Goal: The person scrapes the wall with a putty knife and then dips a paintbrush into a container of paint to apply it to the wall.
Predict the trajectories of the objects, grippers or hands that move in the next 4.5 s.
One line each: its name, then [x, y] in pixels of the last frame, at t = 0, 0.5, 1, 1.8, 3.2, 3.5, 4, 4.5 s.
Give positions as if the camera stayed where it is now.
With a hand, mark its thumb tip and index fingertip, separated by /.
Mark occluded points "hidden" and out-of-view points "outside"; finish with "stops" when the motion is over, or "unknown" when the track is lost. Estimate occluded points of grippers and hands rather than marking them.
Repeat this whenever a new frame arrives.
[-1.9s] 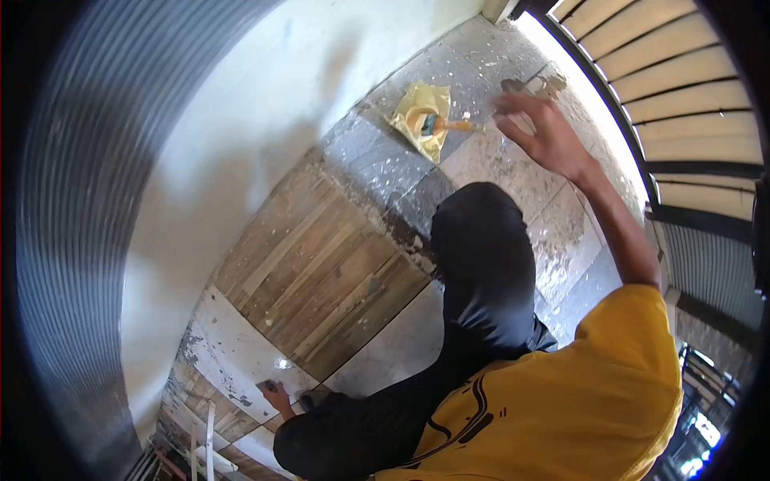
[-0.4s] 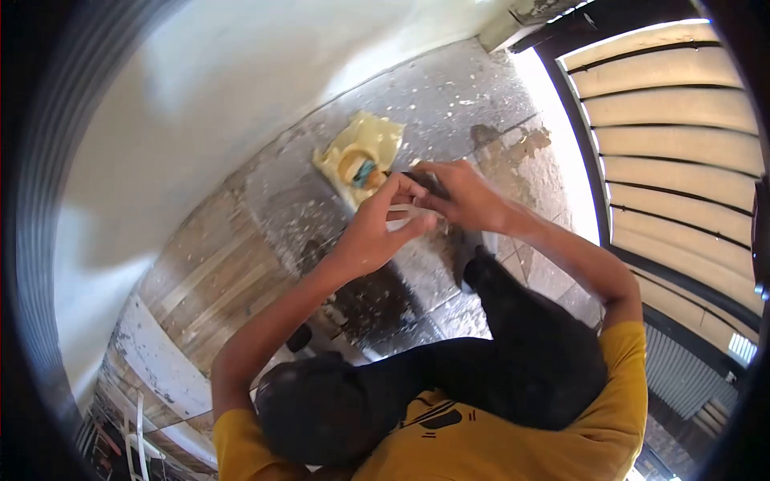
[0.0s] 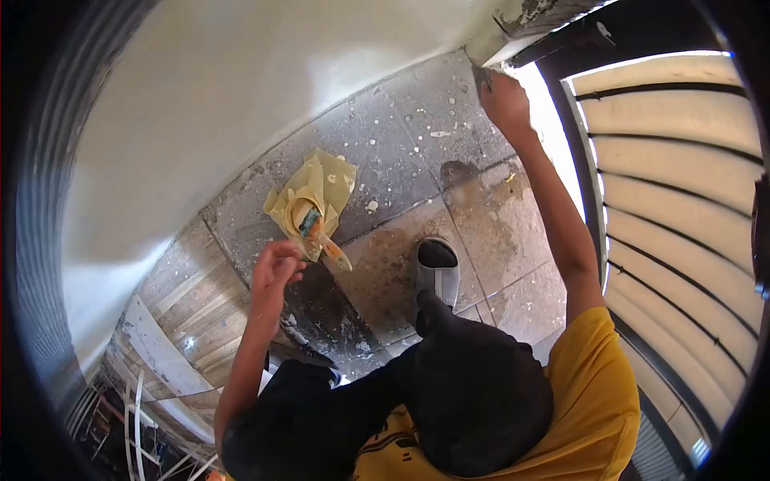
dark flat rectangular scraper: [481, 79] [416, 70] [404, 80] [377, 95] [246, 195] [291, 163] [293, 168] [369, 112]
paint container with yellow plastic wrap: [306, 212] [306, 212] [306, 212] [305, 213] [307, 239] [307, 246] stops
left hand: [297, 264]/[300, 251] [290, 258]/[290, 245] [289, 240]/[280, 229] [287, 234]/[284, 226] [312, 279]/[303, 267] [310, 284]/[302, 274] [287, 302]/[280, 291] [307, 386]/[300, 376]
right hand: [485, 84]/[489, 84] [422, 81]/[423, 83] [415, 91]/[413, 87] [393, 110]/[377, 100] [269, 194]/[250, 198] [317, 161]/[296, 163] [320, 156]/[294, 167] [400, 107]/[369, 109]

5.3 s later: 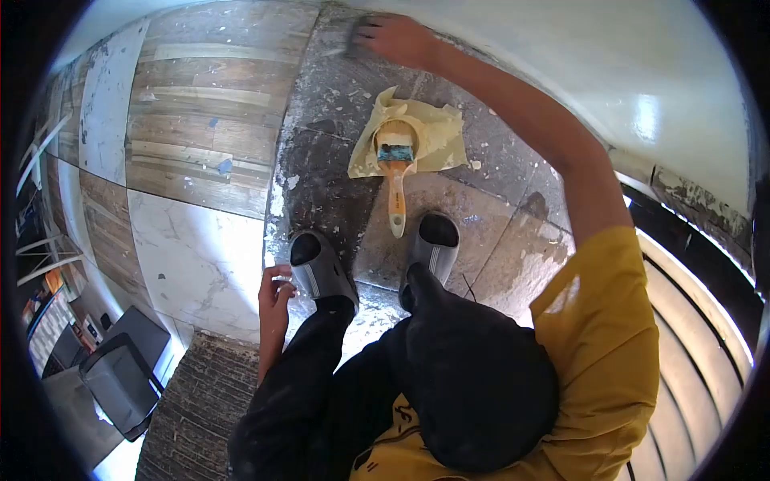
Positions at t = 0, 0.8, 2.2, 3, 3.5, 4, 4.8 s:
dark flat rectangular scraper: [357, 36] [485, 74] [487, 74] [562, 130] [558, 137] [548, 131] [506, 89]
left hand: [291, 288]/[288, 269] [288, 283]/[288, 267] [292, 266]/[295, 248] [280, 273]/[281, 258] [281, 262]/[284, 245] [285, 261]/[289, 243] [288, 255]/[291, 237]
right hand: [388, 51]/[367, 41] [504, 91]/[484, 72] [512, 95]/[490, 72] [571, 148]/[552, 127] [566, 152]/[548, 134] [554, 146]/[534, 125] [516, 95]/[511, 82]

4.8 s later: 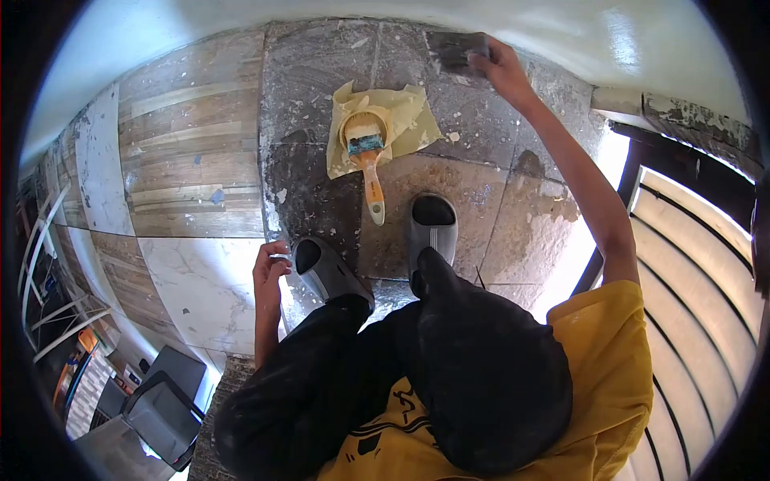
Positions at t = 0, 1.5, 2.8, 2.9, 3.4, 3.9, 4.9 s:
dark flat rectangular scraper: [458, 53] [569, 95] [556, 119] stops
paintbrush with wooden handle: [369, 165] [369, 165] [369, 165] [369, 165] [372, 146] [386, 145] [454, 168]
paint container with yellow plastic wrap: [365, 130] [365, 130] [365, 130] [365, 130] [365, 130] [377, 136] [412, 126]
left hand: [283, 264]/[284, 246] [294, 262]/[297, 245] [295, 199]/[296, 175] [308, 178]/[307, 150] [337, 139]/[342, 120] [352, 149]/[355, 126] [361, 147]/[368, 128]
right hand: [467, 55]/[459, 44] [579, 110]/[563, 90] [431, 171]/[434, 150] [402, 183]/[403, 161] [375, 176]/[372, 162] [391, 140]/[395, 146] [482, 187]/[476, 188]

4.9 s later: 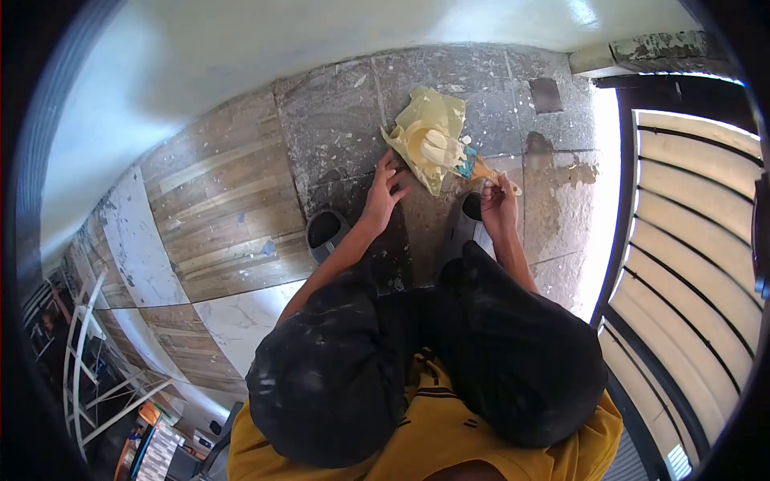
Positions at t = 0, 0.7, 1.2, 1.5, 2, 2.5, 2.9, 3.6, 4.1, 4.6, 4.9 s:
paintbrush with wooden handle: [474, 167] [467, 166] [465, 172] [462, 176] [460, 181] [450, 163] [447, 166] [458, 162] [478, 175] [505, 163] [548, 50]
paint container with yellow plastic wrap: [428, 141] [428, 141] [428, 141] [428, 141] [428, 141] [431, 139] [430, 141] [443, 144] stops
left hand: [392, 170]/[391, 153] [382, 183]/[389, 170] [397, 182]/[403, 170] [391, 181]/[397, 169] [382, 182]/[390, 169] [411, 178]/[402, 155] [416, 179]/[406, 153] [421, 178]/[412, 146] [403, 180]/[393, 148] [371, 191]/[357, 159] [376, 190]/[363, 155]
right hand: [503, 176]/[498, 178] [494, 191]/[489, 182] [493, 198]/[486, 190] [497, 197]/[485, 190] [482, 208]/[473, 200] [472, 181]/[477, 175] [468, 188]/[473, 170] [476, 182]/[483, 171] [500, 193]/[497, 195] [522, 178]/[517, 173] [554, 90]/[564, 85]

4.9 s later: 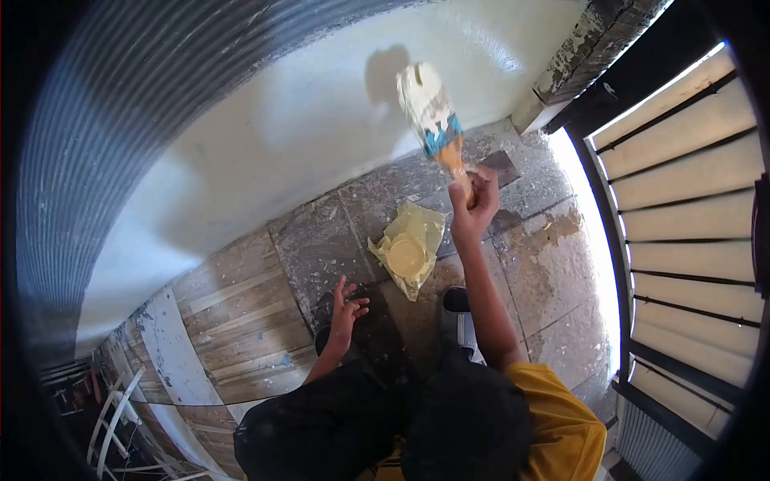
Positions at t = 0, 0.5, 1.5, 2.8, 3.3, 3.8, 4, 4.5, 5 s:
paintbrush with wooden handle: [445, 144] [440, 92] [436, 130] [424, 108] [422, 169] [398, 132] [414, 126] [413, 145] [454, 175]
left hand: [355, 305]/[342, 278] [350, 313]/[336, 287] [347, 308]/[335, 283] [196, 251]/[215, 240] [210, 243]/[228, 244] [180, 217]/[213, 214] [182, 261]/[218, 260] [125, 357]/[139, 332] [108, 385]/[90, 328]
right hand: [453, 183]/[463, 172] [448, 131]/[464, 123] [443, 157]/[453, 155] [443, 151]/[453, 143] [430, 189]/[439, 183] [410, 159]/[429, 150] [422, 167]/[441, 160] [421, 176]/[430, 172] [467, 195]/[474, 187]

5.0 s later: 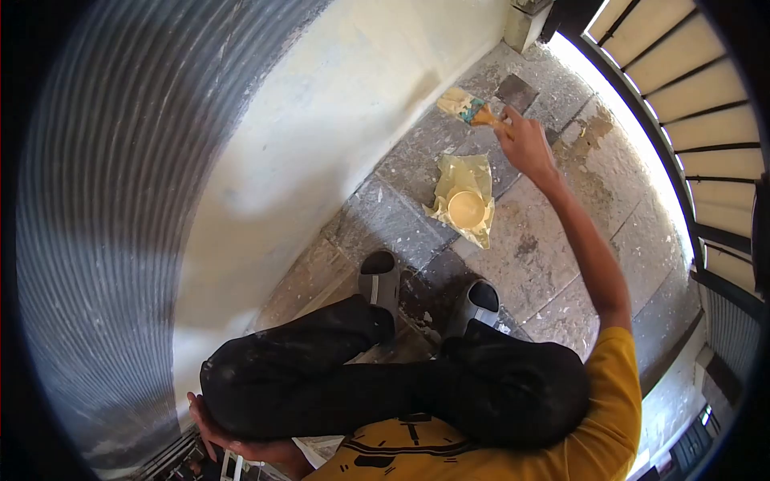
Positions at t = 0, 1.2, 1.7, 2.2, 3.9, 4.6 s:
paintbrush with wooden handle: [479, 114] [454, 43] [421, 53] [445, 100] [512, 66] [475, 91]
left hand: [228, 448]/[192, 405] [204, 391]/[186, 347] [209, 399]/[187, 355] [212, 400]/[189, 354] unknown
right hand: [500, 129]/[503, 119] [493, 91]/[505, 77] [458, 88]/[464, 75] [466, 119]/[471, 112] [534, 101]/[539, 92] [489, 107]/[494, 96]

